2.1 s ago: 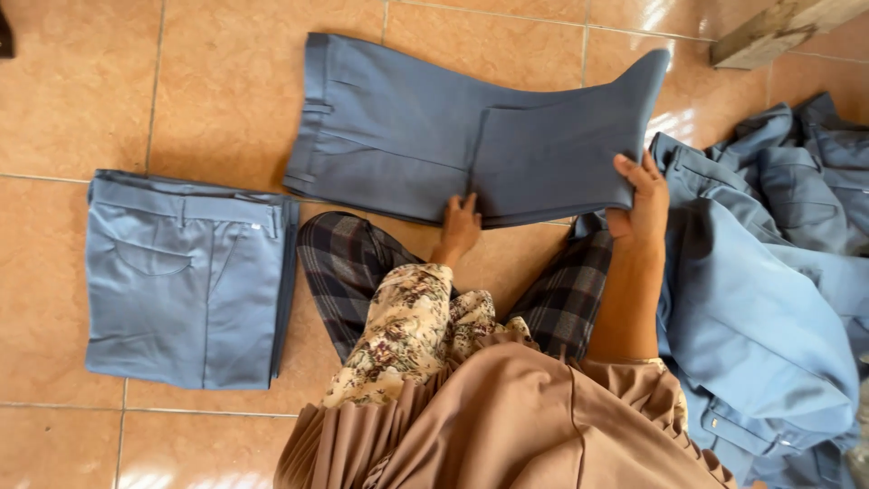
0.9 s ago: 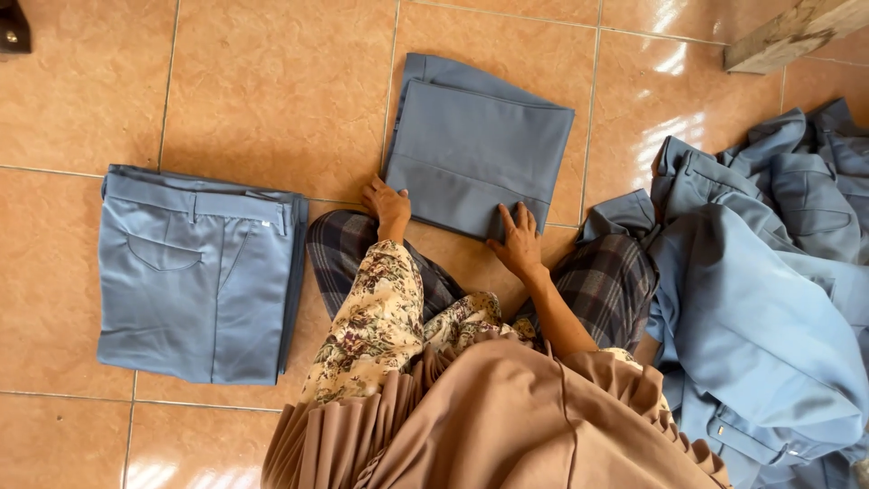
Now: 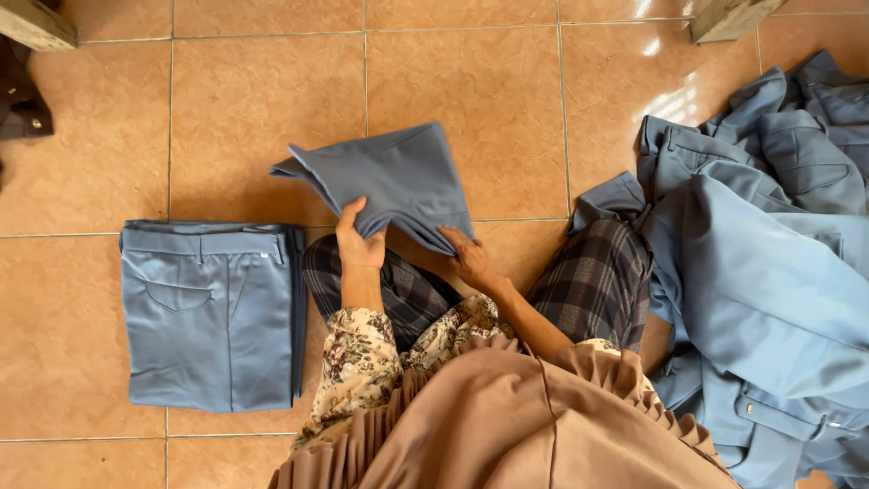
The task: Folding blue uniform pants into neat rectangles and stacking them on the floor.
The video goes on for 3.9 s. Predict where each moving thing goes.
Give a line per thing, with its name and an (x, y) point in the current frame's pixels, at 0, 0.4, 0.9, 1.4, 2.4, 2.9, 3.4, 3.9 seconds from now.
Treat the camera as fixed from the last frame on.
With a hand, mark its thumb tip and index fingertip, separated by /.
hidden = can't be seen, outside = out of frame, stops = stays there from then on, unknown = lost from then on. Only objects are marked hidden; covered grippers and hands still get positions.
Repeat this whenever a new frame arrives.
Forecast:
blue uniform pants: (387, 183) (462, 132) (473, 157) (464, 190) (219, 298) (223, 296) (206, 270) (206, 270)
left hand: (365, 198)/(358, 192) (485, 166)/(471, 151) (449, 223)/(431, 230) (451, 239)/(436, 239) (238, 374)/(212, 378) (261, 370)/(228, 379) (178, 416)/(171, 434) (232, 300)/(188, 300)
right hand: (451, 259)/(438, 225) (474, 230)/(469, 230) (487, 229)/(483, 229) (553, 181)/(552, 189) (280, 232)/(297, 215) (287, 244)/(303, 224) (296, 227)/(287, 199) (265, 259)/(240, 232)

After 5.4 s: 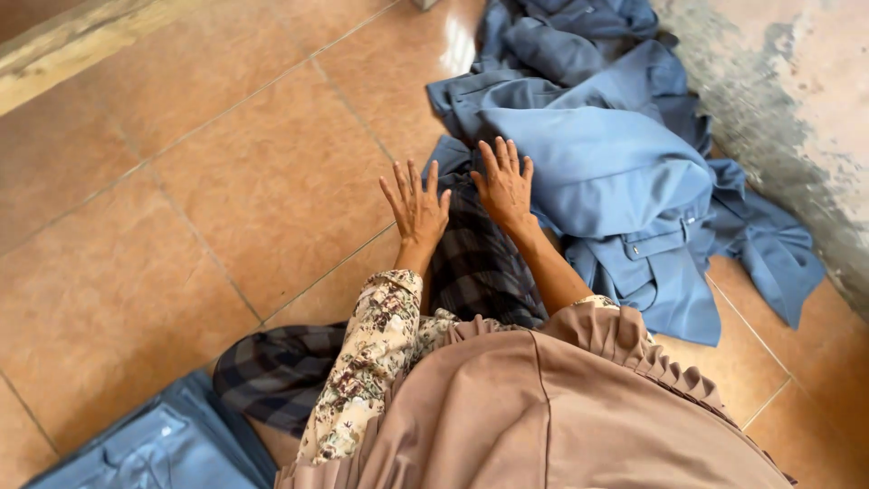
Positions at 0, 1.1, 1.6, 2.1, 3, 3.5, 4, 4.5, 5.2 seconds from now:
blue uniform pants: (604, 170) (595, 117) (429, 184) (433, 176) (365, 171) (370, 186) (370, 184) (344, 191) (302, 217)
left hand: (449, 193)/(433, 162) (452, 166)/(455, 157) (312, 230)/(318, 242) (401, 235)/(377, 214) (256, 282)/(258, 289) (256, 287)/(262, 291) (265, 276)/(250, 288) (188, 279)/(164, 295) (69, 373)/(42, 390)
right hand: (472, 174)/(483, 141) (535, 148)/(535, 114) (410, 284)/(392, 262) (425, 128)/(442, 109) (281, 255)/(275, 248) (285, 230)/(292, 221) (305, 292)/(287, 278) (380, 263)/(376, 239) (342, 248)/(343, 244)

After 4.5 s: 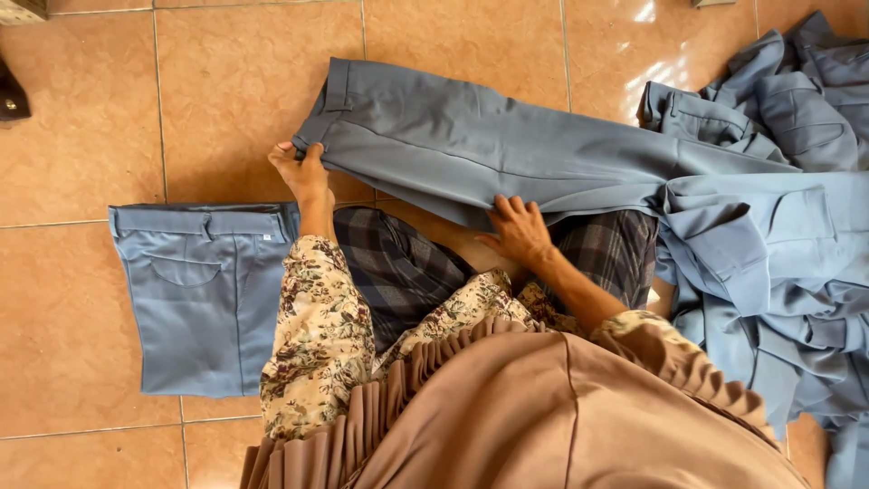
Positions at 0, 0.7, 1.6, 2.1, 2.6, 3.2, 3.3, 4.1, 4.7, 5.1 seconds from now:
blue uniform pants: (502, 152) (449, 151) (446, 154) (371, 162) (380, 154) (376, 158) (378, 158) (445, 144) (384, 151) (375, 158)
left hand: (315, 143)/(289, 144) (177, 159)/(150, 160) (352, 175)/(357, 192) (247, 194)/(247, 207) (433, 224)/(432, 208) (418, 221)/(422, 202) (418, 223)/(419, 199) (497, 251)/(512, 208) (495, 241)/(509, 221) (396, 192)/(371, 178)
right hand: (480, 234)/(491, 211) (459, 200)/(461, 197) (489, 204)/(491, 209) (501, 218)/(493, 212) (569, 200)/(595, 183) (562, 185)/(570, 184) (564, 173)/(568, 169) (702, 119)/(691, 117) (461, 139)/(462, 126) (531, 184)/(544, 174)

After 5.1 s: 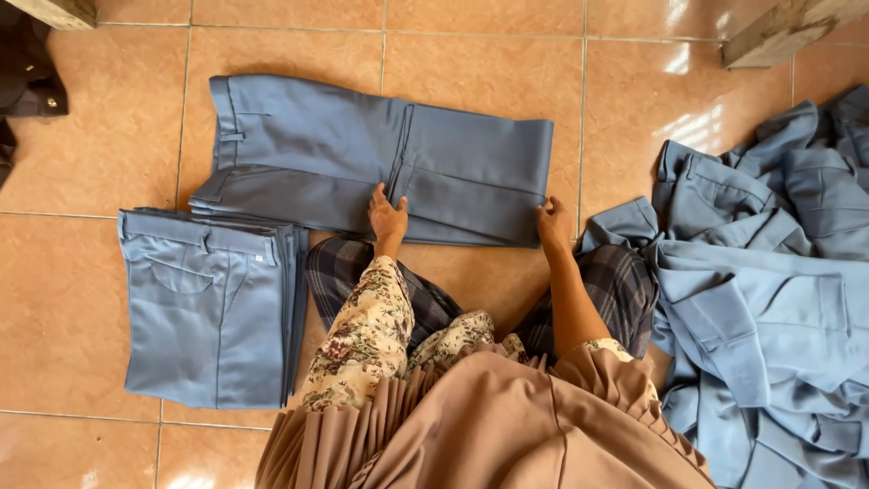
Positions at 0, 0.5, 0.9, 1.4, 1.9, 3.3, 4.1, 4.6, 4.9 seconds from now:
blue uniform pants: (387, 166) (378, 168) (425, 160) (494, 171) (451, 178) (344, 171) (476, 156) (485, 167) (488, 164)
left hand: (404, 201)/(381, 185) (396, 228)/(393, 209) (436, 241)/(435, 205) (512, 250)/(517, 234) (392, 208)/(388, 223) (387, 149)/(348, 156) (395, 212)/(395, 198) (419, 198)/(410, 202) (415, 208)/(403, 207)
right hand: (538, 206)/(551, 197) (526, 211)/(540, 203) (579, 177)/(579, 171) (550, 151)/(563, 135) (487, 222)/(495, 202) (441, 254)/(438, 252) (521, 243)/(533, 227) (546, 243)/(556, 235) (546, 242)/(556, 235)

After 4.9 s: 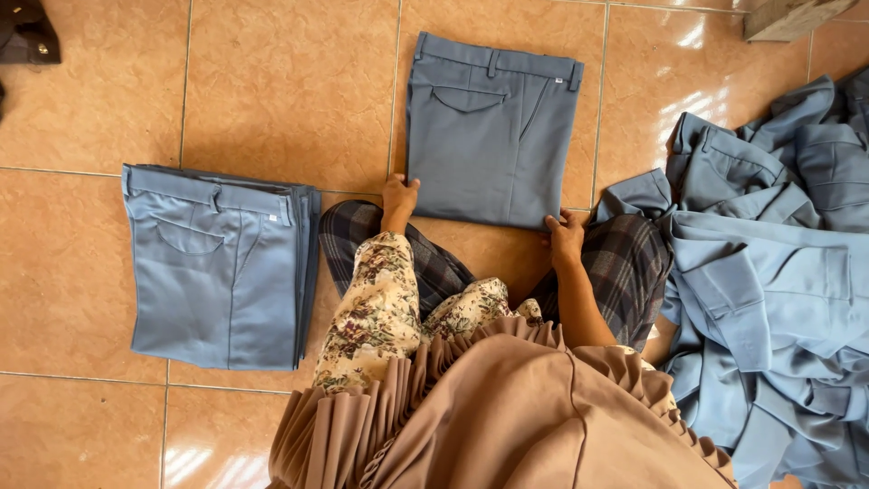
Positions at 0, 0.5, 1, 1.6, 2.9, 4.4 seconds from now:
blue uniform pants: (492, 133) (483, 136) (481, 137) (476, 180) (204, 305) (256, 236)
left hand: (416, 180)/(402, 179) (407, 201)/(399, 187) (484, 210)/(478, 227) (472, 232)/(444, 226) (251, 380)/(229, 391) (356, 194)/(341, 179)
right hand: (550, 215)/(561, 207) (548, 210)/(558, 205) (522, 220)/(529, 226) (558, 165)/(560, 166) (281, 228)/(297, 209) (410, 195)/(414, 165)

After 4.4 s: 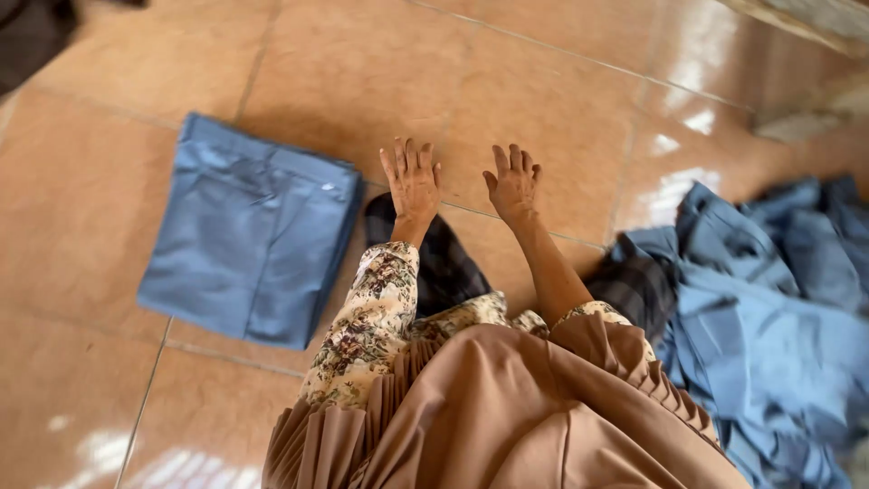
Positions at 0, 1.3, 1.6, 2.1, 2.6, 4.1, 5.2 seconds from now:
blue uniform pants: (767, 340) (701, 289) (704, 321) (702, 413) (735, 354) (594, 330) (635, 304)
left hand: (436, 162)/(427, 144) (673, 268)/(692, 242) (657, 271)/(679, 238) (637, 411)/(649, 419) (726, 330)/(725, 328) (634, 220)/(656, 192) (657, 258)/(722, 216)
right hand: (483, 174)/(495, 146) (768, 325)/(821, 343) (781, 379)/(829, 393) outside (816, 362)/(822, 362) (687, 370)/(676, 355) (699, 294)/(703, 280)

